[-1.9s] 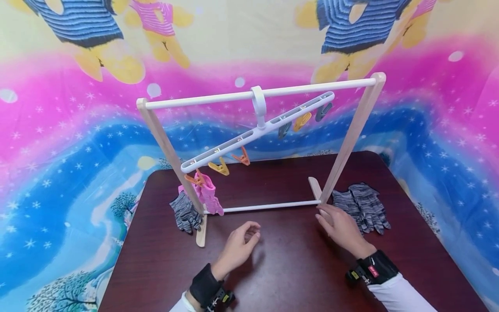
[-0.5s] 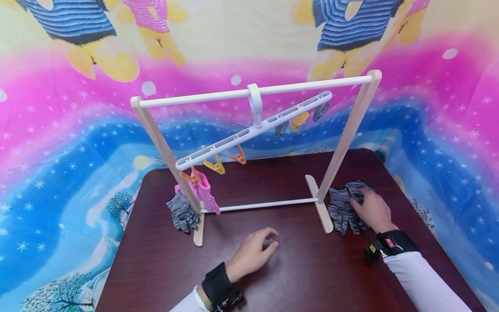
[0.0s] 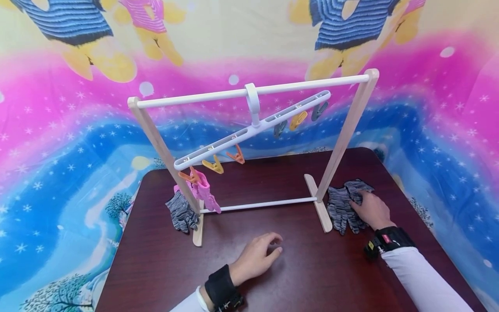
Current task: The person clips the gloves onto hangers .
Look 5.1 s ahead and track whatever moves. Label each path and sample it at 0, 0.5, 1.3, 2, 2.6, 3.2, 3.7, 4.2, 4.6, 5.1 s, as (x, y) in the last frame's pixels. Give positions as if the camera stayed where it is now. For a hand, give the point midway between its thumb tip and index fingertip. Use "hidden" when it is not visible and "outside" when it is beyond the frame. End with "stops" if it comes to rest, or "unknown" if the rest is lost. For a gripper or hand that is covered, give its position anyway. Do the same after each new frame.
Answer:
grey knit glove: (359, 191) (359, 191) (359, 191) (355, 190) (354, 192) (348, 193) (334, 198) (320, 206) (309, 210) (292, 210)
left hand: (285, 246) (287, 249) (289, 243) (286, 236) (284, 231) (272, 221) (264, 215) (257, 210) (250, 204) (239, 193)
right hand: (359, 199) (362, 201) (373, 187) (366, 188) (366, 191) (361, 194) (347, 199) (330, 204) (319, 209) (301, 211)

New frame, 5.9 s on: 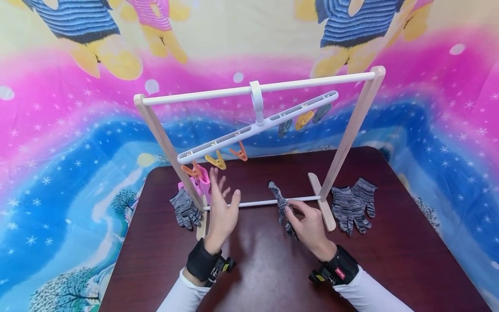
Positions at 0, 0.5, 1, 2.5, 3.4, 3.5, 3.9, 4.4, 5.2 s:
grey knit glove: (281, 207) (273, 205) (270, 203) (267, 200) (260, 192) (259, 190) (254, 187) (251, 185) (250, 183)
left hand: (227, 179) (225, 168) (216, 160) (223, 144) (227, 144) (227, 144) (228, 144) stops
right hand: (289, 206) (280, 204) (277, 203) (274, 202) (266, 195) (264, 195) (259, 193) (256, 191) (254, 190)

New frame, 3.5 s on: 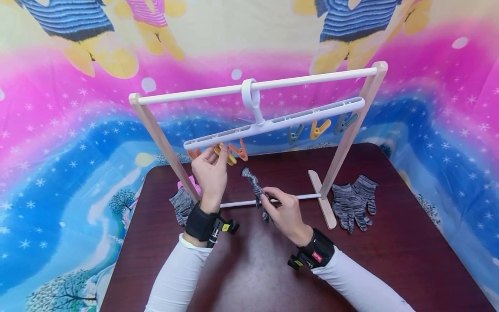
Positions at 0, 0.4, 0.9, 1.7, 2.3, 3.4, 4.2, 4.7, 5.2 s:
grey knit glove: (257, 191) (251, 187) (249, 186) (248, 184) (245, 183) (244, 186) (224, 181) stops
left hand: (225, 143) (227, 142) (228, 144) (229, 145) (229, 146) (230, 150) (233, 158) (233, 162) (234, 171)
right hand: (264, 194) (258, 192) (255, 190) (253, 189) (252, 190) (252, 191) (252, 192) (255, 195) (259, 197)

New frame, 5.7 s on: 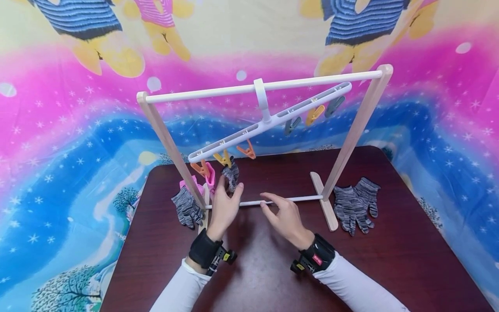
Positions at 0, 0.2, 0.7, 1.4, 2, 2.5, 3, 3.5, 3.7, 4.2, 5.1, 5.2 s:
left hand: (236, 178) (236, 180) (238, 184) (238, 193) (239, 204) (236, 212) (234, 215) (223, 214) (218, 215) (202, 213) (193, 209) (192, 208)
right hand: (264, 199) (263, 201) (265, 204) (267, 210) (268, 211) (267, 213) (263, 216) (260, 219) (257, 220) (252, 222) (240, 232) (239, 233)

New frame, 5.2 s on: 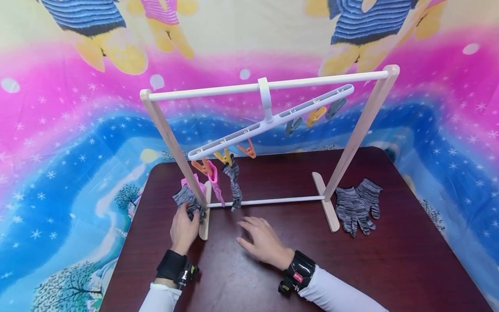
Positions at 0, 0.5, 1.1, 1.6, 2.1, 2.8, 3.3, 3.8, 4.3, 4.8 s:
left hand: (194, 206) (194, 201) (192, 199) (192, 201) (190, 200) (190, 202) (185, 200) stops

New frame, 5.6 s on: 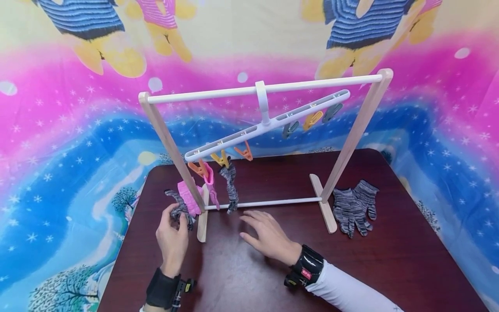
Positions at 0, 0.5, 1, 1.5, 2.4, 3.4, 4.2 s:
grey knit glove: (180, 209) (186, 214) (188, 213) (192, 210) (205, 203) (227, 198) (243, 199)
left hand: (181, 210) (186, 214) (189, 216) (194, 218) (209, 215) (228, 211) (246, 208)
right hand: (243, 226) (249, 227) (253, 226) (256, 226) (261, 222) (268, 220) (273, 216)

